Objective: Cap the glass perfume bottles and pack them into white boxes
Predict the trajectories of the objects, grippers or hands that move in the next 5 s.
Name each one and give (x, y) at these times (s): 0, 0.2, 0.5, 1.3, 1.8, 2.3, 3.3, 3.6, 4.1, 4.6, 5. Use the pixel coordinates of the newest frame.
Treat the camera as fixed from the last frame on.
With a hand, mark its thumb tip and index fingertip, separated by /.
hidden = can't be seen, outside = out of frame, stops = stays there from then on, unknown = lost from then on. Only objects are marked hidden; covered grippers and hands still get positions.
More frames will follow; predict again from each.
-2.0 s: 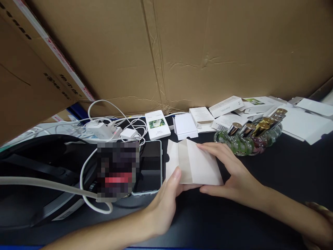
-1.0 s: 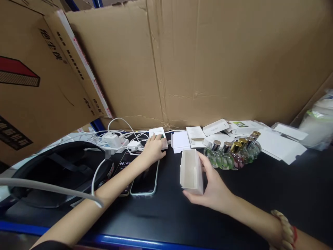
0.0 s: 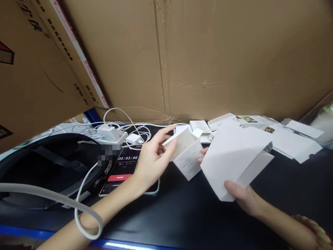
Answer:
plain white cardboard box insert: (235, 160) (223, 161) (222, 161) (213, 162) (212, 162) (213, 169) (244, 154) (251, 160) (247, 156) (238, 159) (240, 155)
white perfume box with flower picture: (185, 153) (191, 143) (186, 145) (185, 146) (184, 146) (178, 146) (180, 155) (185, 145) (193, 157) (188, 165) (187, 168)
left hand: (175, 141)/(175, 127) (188, 163)/(191, 144) (187, 167)/(189, 144) (183, 160)/(172, 152) (185, 161)/(176, 149) (189, 158)/(183, 147) (175, 144)/(157, 126) (179, 159)/(184, 141) (185, 170)/(202, 155) (189, 176)/(200, 167) (188, 182)/(206, 186)
right hand: (222, 182)/(200, 158) (213, 177)/(195, 157) (216, 172)/(195, 158) (198, 169)/(197, 162) (199, 165)/(197, 161) (199, 189)/(194, 159) (247, 161)/(211, 152) (262, 168)/(210, 147) (255, 156)/(214, 144) (247, 164)/(210, 149) (226, 171)/(206, 145)

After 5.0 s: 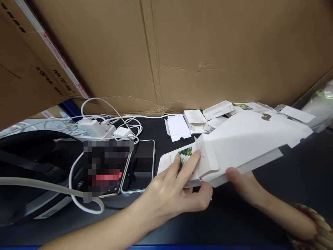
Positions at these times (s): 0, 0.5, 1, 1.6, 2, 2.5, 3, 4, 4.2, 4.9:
plain white cardboard box insert: (243, 146) (252, 147) (203, 127) hidden hidden hidden hidden hidden hidden hidden
white perfume box with flower picture: (183, 164) (188, 165) (196, 165) (195, 158) (196, 161) (196, 153) (177, 176) (178, 148) (178, 149) (176, 144)
left hand: (185, 178)/(205, 181) (197, 181)/(210, 182) (189, 172)/(175, 138) (180, 161)/(194, 149) (177, 157)/(188, 143) (202, 178)/(176, 126) (159, 147)/(184, 134) (177, 148)/(186, 148) (175, 148)/(185, 149) (178, 147)/(185, 137)
right hand: (229, 166)/(203, 136) (217, 170)/(196, 146) (199, 180)/(214, 127) (205, 160)/(204, 146) (202, 164)/(217, 143) (192, 178)/(190, 144) (196, 212)/(182, 161) (196, 168)/(198, 167) (196, 169)/(200, 169) (205, 160)/(209, 161)

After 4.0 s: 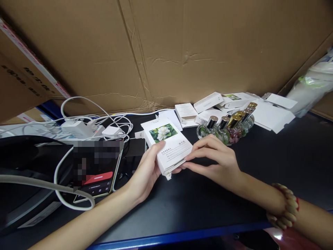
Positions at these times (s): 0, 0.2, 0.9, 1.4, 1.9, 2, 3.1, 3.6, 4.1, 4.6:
white perfume box with flower picture: (166, 142) (167, 144) (163, 139) (164, 136) (163, 134) (164, 135) (170, 144) (167, 138) (193, 142) (184, 152)
left hand: (165, 142)/(175, 142) (164, 143)/(174, 143) (166, 141)/(173, 131) (165, 140)/(171, 128) (171, 142)/(174, 132) (173, 144)/(177, 134) (185, 159)/(185, 141) (175, 147)/(177, 138) (180, 160)/(182, 139) (170, 152)/(175, 139)
right hand: (184, 160)/(186, 159) (184, 161)/(187, 160) (192, 151)/(195, 153) (194, 150)/(198, 145) (195, 143)/(198, 142) (196, 142)/(199, 141) (187, 174)/(187, 132) (188, 156)/(187, 134) (185, 158)/(177, 139) (191, 151)/(197, 128)

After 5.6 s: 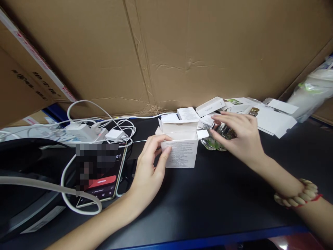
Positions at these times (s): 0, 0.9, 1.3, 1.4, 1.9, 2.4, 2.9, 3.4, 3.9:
white perfume box with flower picture: (181, 149) (180, 147) (180, 147) (180, 147) (181, 147) (180, 147) (181, 147) (183, 151) (182, 158)
green glass perfume bottle with silver cap: hidden (246, 130) (246, 130) (246, 130) (247, 131) (252, 136) (253, 138) (277, 149) (219, 155)
left hand: (169, 148)/(172, 143) (168, 143)/(166, 137) (169, 143)/(166, 137) (169, 143)/(166, 137) (170, 144)/(167, 136) (170, 145)/(167, 137) (171, 146)/(168, 137) (171, 147)/(173, 147) (172, 151)/(179, 148)
right hand: (214, 127)/(211, 121) (253, 109)/(249, 110) (249, 112)/(243, 115) (251, 112)/(244, 117) (251, 122)/(242, 117) (254, 125)/(252, 120) (249, 137)/(252, 128) (275, 144)/(271, 138) (236, 167)/(230, 143)

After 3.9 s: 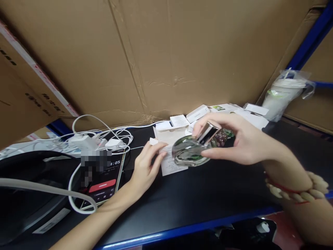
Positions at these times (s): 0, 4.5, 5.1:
green glass perfume bottle with silver cap: (193, 149) (174, 150) (175, 148)
left hand: (162, 151)/(168, 148) (167, 157)/(160, 137) (166, 157)/(160, 137)
right hand: (200, 154)/(196, 138) (185, 142)/(181, 146) unknown

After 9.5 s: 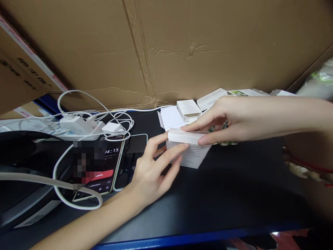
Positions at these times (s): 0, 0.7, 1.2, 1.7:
left hand: (175, 155)/(186, 146) (173, 158)/(185, 146) (173, 160)/(183, 151) (181, 167)/(187, 155)

